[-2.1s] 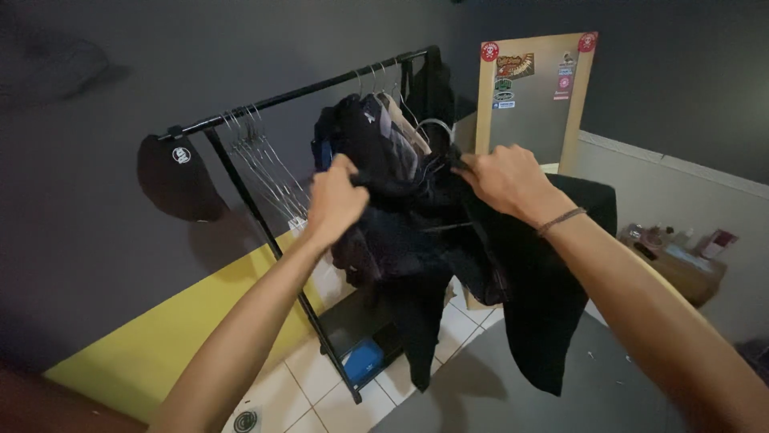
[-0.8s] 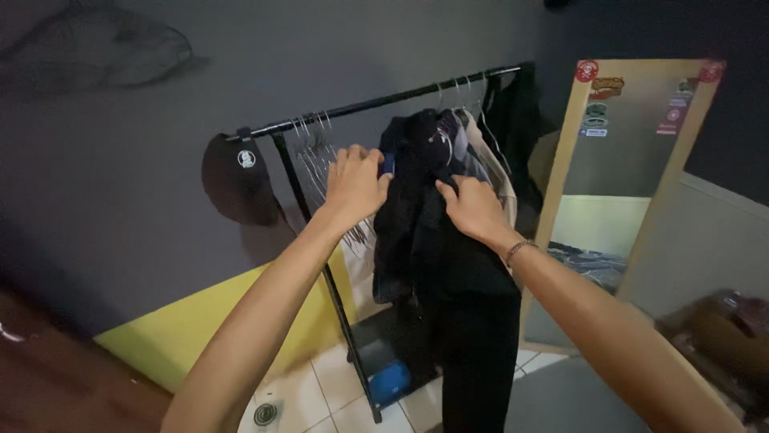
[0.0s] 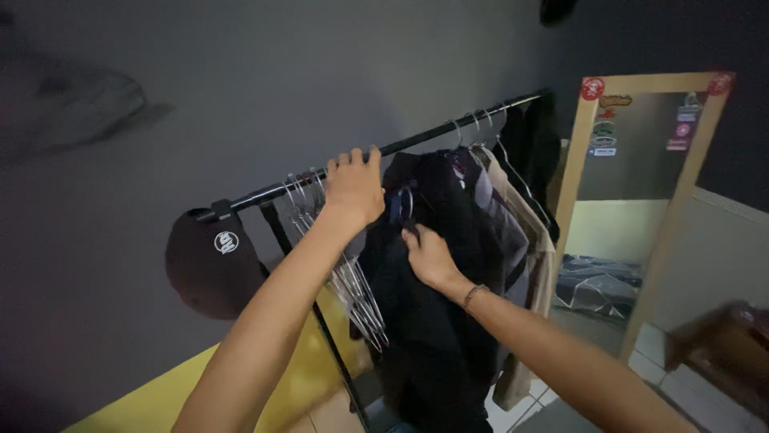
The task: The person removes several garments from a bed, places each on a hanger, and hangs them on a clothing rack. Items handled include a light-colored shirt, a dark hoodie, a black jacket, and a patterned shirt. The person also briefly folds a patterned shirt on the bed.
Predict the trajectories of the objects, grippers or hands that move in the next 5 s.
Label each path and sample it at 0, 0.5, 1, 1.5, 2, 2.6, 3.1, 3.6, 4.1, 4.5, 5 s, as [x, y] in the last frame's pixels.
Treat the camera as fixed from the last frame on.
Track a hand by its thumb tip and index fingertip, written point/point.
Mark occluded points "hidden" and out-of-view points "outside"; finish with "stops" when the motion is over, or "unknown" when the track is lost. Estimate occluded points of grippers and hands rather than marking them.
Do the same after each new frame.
black jacket on a hanger: [427, 319] [414, 277] [449, 301] [485, 311] [485, 311] hidden hidden hidden hidden hidden hidden
left hand: [381, 193]/[372, 146] [371, 199]/[376, 149] [385, 212]/[381, 150] [444, 219]/[436, 160] [732, 320]/[737, 254] outside unknown
right hand: [405, 230]/[407, 233] [401, 168]/[412, 169] [425, 215]/[427, 173] [515, 270]/[516, 230] outside outside unknown

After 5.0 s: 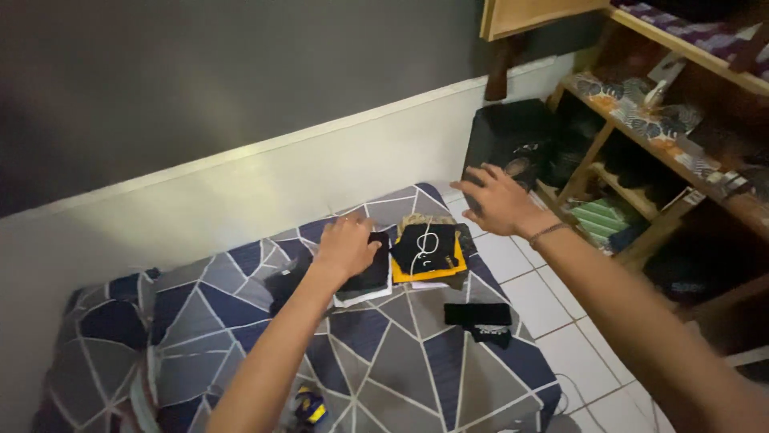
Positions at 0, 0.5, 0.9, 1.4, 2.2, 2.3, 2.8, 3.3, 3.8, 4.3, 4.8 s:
folded black drawstring shorts and yellow garment: [427, 251] [427, 251] [427, 251] [427, 251] [425, 261] [426, 262] [420, 286] [374, 322] [365, 356] [366, 349] [366, 349]
left hand: [378, 247]/[368, 230] [420, 264]/[416, 243] [415, 284]/[411, 268] [412, 298]/[411, 281] [415, 290]/[416, 288] [419, 292]/[417, 292] [405, 309]/[411, 294] [355, 361]/[367, 344] [362, 388]/[358, 381] [383, 345]/[383, 334] [379, 350]/[380, 339]
right hand: [466, 217]/[455, 184] [466, 254]/[456, 234] [446, 277]/[442, 255] [426, 290]/[422, 261] [433, 292]/[427, 273] [439, 285]/[432, 273] [434, 308]/[432, 297] [388, 350]/[382, 340] [389, 353]/[390, 349] [409, 317]/[413, 298] [408, 309]/[413, 300]

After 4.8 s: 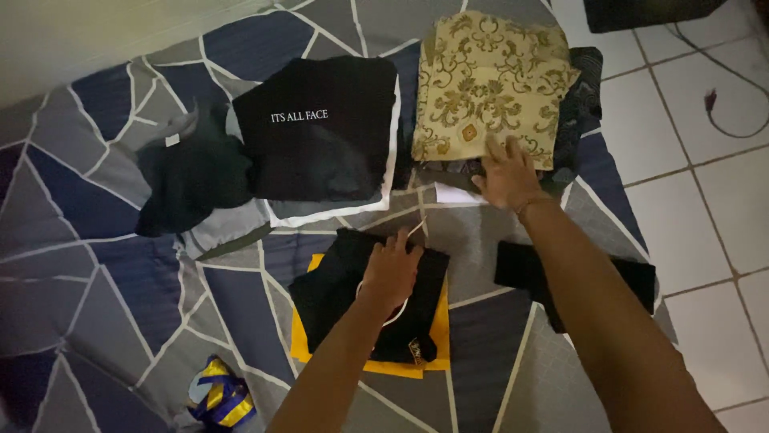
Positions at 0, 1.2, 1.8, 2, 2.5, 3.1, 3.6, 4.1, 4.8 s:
beige patterned shirt: [493, 91] outside hidden hidden hidden hidden hidden hidden hidden
left hand: [413, 272]/[416, 247] [498, 352]/[476, 206] unknown

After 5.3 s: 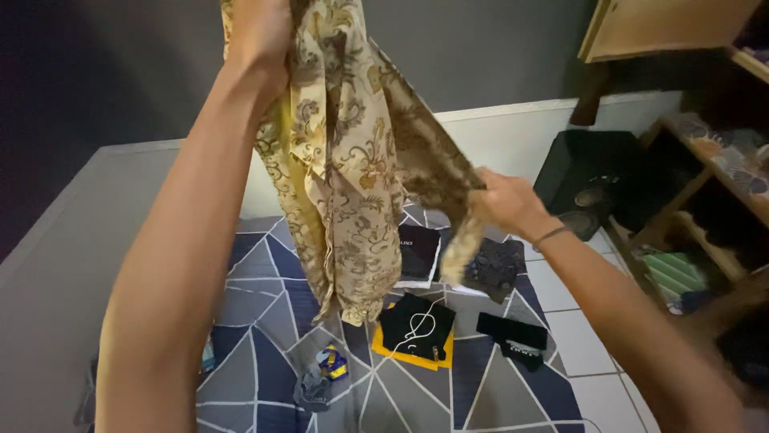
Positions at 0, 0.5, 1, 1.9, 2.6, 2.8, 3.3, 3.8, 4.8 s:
beige patterned shirt: [348, 162] [339, 160] [350, 158] [288, 158] [349, 209] [365, 234] [432, 256] [405, 238] [385, 219]
left hand: outside outside [201, 119]/[231, 102] outside [184, 136]/[196, 147] [272, 187]/[243, 169] [411, 185]/[409, 176] [414, 158]/[414, 144] [364, 123]/[373, 118]
right hand: [478, 199]/[469, 189] [422, 213]/[417, 206] [410, 226]/[431, 217] [486, 181]/[485, 173] [475, 106]/[495, 103] [387, 141]/[430, 137] [381, 168]/[404, 166] [427, 159]/[424, 150] [422, 120]/[425, 139]

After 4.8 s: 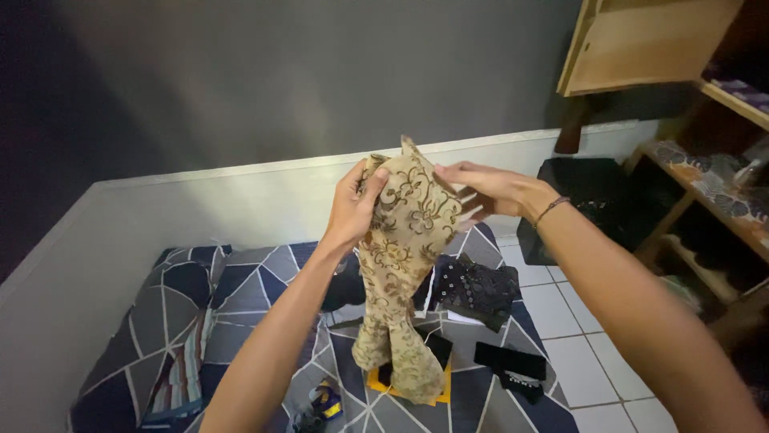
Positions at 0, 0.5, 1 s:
left hand: [385, 170]/[392, 165] [389, 173]/[394, 168] [364, 155]/[385, 152]
right hand: [437, 168]/[438, 183] [436, 172]/[427, 151] [443, 138]/[448, 132]

